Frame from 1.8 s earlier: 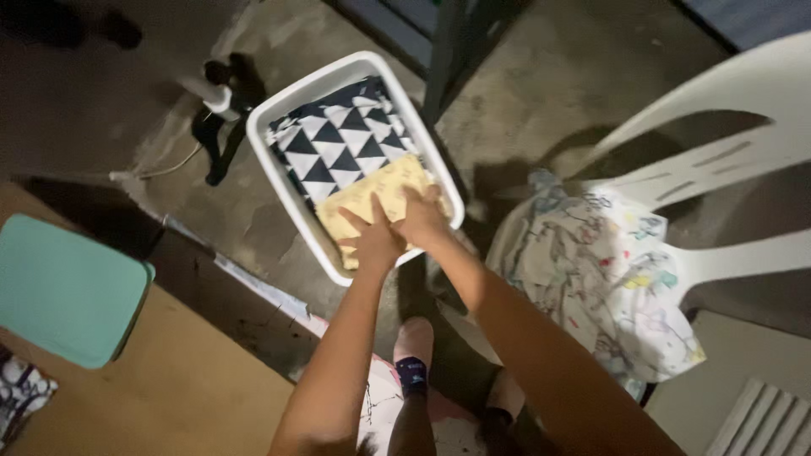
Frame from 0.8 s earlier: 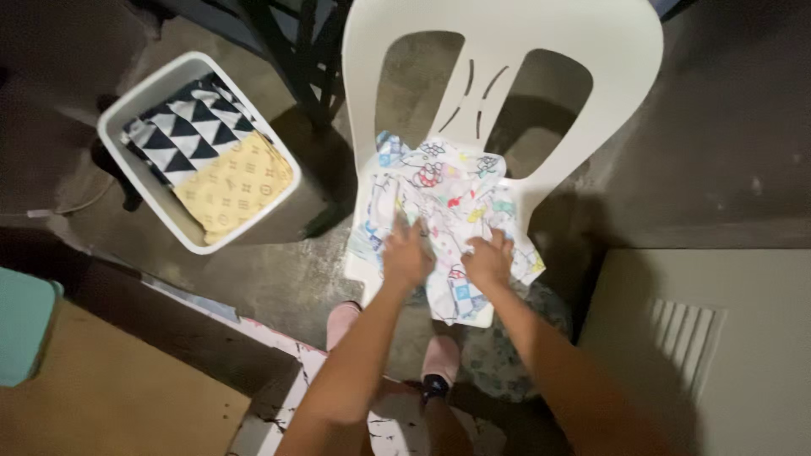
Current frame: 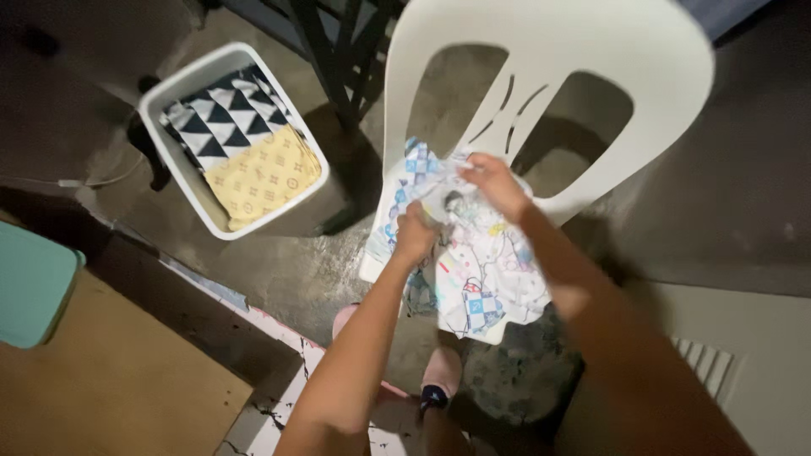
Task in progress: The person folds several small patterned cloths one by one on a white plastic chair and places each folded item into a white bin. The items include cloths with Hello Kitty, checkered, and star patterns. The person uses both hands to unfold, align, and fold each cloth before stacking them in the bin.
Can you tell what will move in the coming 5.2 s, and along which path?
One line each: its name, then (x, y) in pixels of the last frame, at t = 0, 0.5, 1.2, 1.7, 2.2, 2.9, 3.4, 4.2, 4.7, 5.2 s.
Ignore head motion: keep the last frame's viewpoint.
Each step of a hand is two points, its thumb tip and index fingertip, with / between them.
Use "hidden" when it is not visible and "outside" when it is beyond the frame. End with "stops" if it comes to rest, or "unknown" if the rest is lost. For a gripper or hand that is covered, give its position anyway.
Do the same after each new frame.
white Hello Kitty cloth: (471, 234) (542, 166) (548, 194) (517, 200) (607, 168) (589, 189) (657, 184) outside (776, 200) outside
left hand: (442, 226)/(418, 199) (465, 146)/(455, 117) (435, 45)/(486, 61) (454, 42)/(479, 13) (431, 78)/(462, 83) (468, 190)/(464, 114) outside (494, 238)/(471, 148) outside unknown
right hand: (459, 172)/(459, 178) (548, 56)/(527, 62) (686, 203)/(665, 210) (617, 219)/(595, 194) outside/(793, 160) outside (654, 221)/(568, 193) outside outside unknown

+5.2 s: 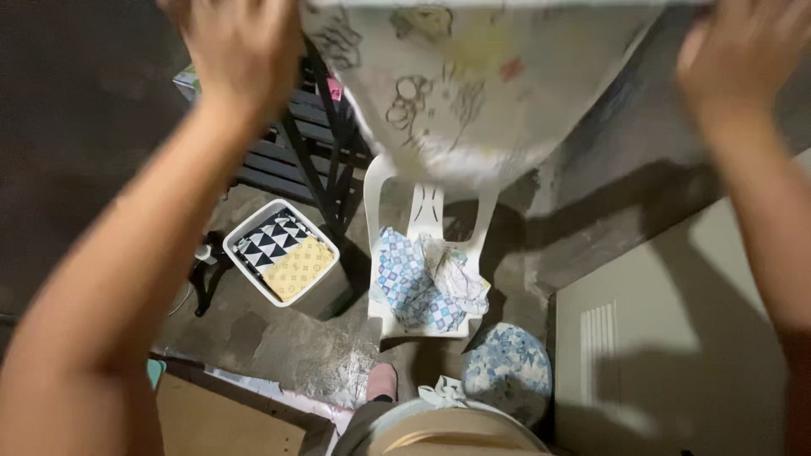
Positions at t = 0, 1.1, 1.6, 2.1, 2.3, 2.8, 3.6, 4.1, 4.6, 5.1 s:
white Hello Kitty cloth: (466, 79) (443, 145) (437, 229) (434, 195) (434, 243) (443, 108) (440, 178) (457, 168) (442, 164) (477, 170)
right hand: (638, 69)/(651, 44) (623, 57)/(626, 46) (575, 156)/(586, 156) (580, 118)/(536, 135) (532, 147)/(520, 153) (617, 29)/(617, 29) (586, 121)/(589, 113) (548, 79)/(537, 71) (459, 92)/(449, 76) (533, 102)/(530, 94)

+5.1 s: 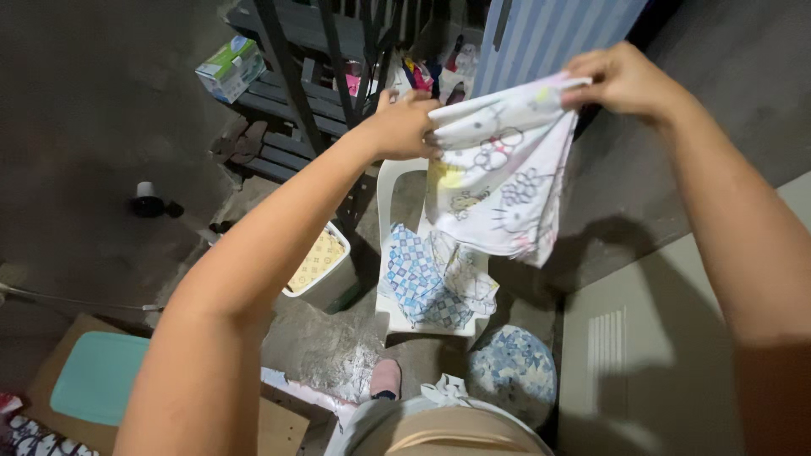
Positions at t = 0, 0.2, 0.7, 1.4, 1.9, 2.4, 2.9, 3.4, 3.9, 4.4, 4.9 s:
white Hello Kitty cloth: (501, 171) (495, 151) (483, 200) (458, 220) (429, 288) (422, 262) (422, 269) (412, 259) (347, 244) (269, 228) (282, 226)
left hand: (439, 162)/(437, 138) (451, 146)/(447, 132) (434, 204)/(435, 184) (415, 242)/(428, 228) (399, 336)/(405, 322) (399, 270)/(397, 267) (396, 275)/(392, 277) (402, 268)/(403, 266) (325, 267)/(327, 252) (257, 252)/(242, 247) (295, 242)/(272, 225)
right hand: (563, 103)/(560, 95) (564, 115)/(565, 97) (529, 197)/(531, 187) (508, 229)/(496, 220) (470, 331)/(461, 322) (453, 246)/(453, 242) (445, 247)/(453, 249) (449, 260)/(467, 265) (386, 249)/(394, 230) (305, 221)/(295, 204) (292, 240)/(284, 220)

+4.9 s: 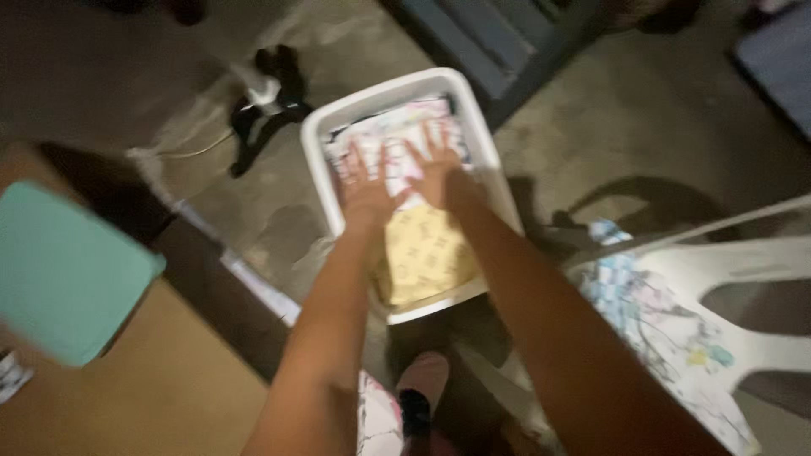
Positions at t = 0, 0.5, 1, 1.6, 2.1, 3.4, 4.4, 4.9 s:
white Hello Kitty cloth: (395, 149) (406, 186) stops
blue checkered cloth: (618, 289) (618, 289) (627, 372) (670, 407) outside outside outside outside
white cloth with colorful drawings: (684, 348) (684, 348) (675, 340) (711, 350) (688, 402) hidden hidden hidden
left hand: (408, 190)/(378, 140) (486, 237)/(501, 204) (634, 406)/(625, 351) (671, 393)/(664, 378) outside outside/(793, 289) outside outside
right hand: (403, 180)/(402, 138) (479, 230)/(471, 215) (662, 377)/(665, 364) (736, 380)/(738, 361) (723, 375)/(730, 360) unknown

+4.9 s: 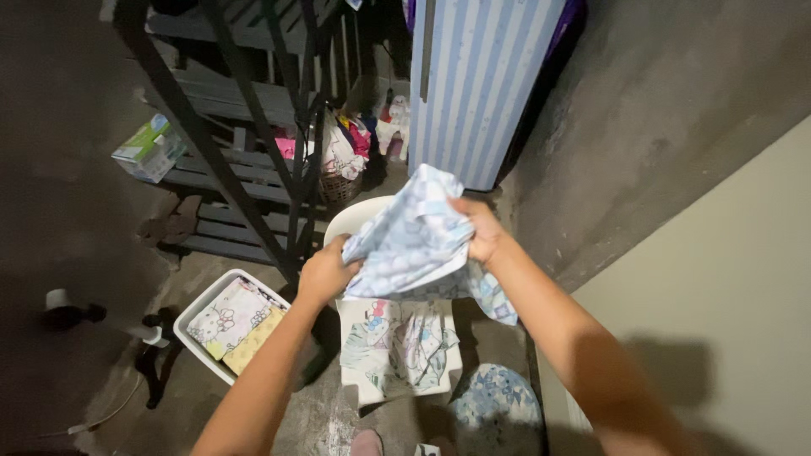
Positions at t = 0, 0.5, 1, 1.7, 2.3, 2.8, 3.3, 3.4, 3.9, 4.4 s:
blue checkered cloth: (412, 241) (404, 243) (391, 235) (408, 278) (399, 253) (412, 279) (391, 265) (388, 262) (390, 232) (395, 236)
left hand: (360, 265)/(346, 240) (335, 222)/(367, 209) (334, 221)/(356, 213) (350, 299)/(352, 281) (343, 307)/(337, 289) (326, 256)/(340, 238) (289, 218)/(294, 219) (290, 226)/(298, 229) (273, 195)/(268, 197) (291, 268)/(293, 264)
right hand: (445, 201)/(427, 204) (462, 222)/(444, 227) (426, 209)/(406, 215) (483, 274)/(469, 267) (491, 248)/(483, 245) (489, 236)/(502, 227) (500, 227)/(503, 215) (504, 229)/(506, 222) (502, 173)/(505, 164) (507, 248)/(505, 241)

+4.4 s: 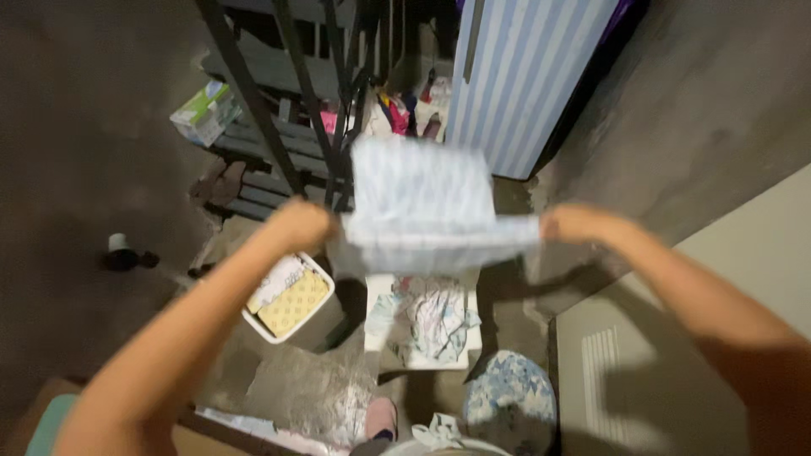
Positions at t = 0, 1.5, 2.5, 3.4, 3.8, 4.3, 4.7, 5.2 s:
blue checkered cloth: (427, 213) (431, 198) (440, 159) (438, 209) (468, 184) (434, 141) (460, 325) (418, 290)
left hand: (324, 235)/(326, 232) (336, 185)/(350, 162) (306, 135)/(309, 117) (444, 107)/(449, 107) (395, 207)/(390, 192) (389, 202)/(391, 197) (412, 271)/(404, 261) (391, 337)/(403, 318)
right hand: (541, 234)/(539, 227) (549, 172)/(513, 186) (569, 124)/(579, 113) (455, 92)/(454, 101) (498, 127)/(503, 123) (495, 207)/(492, 201) (491, 252)/(490, 240) (471, 311)/(467, 309)

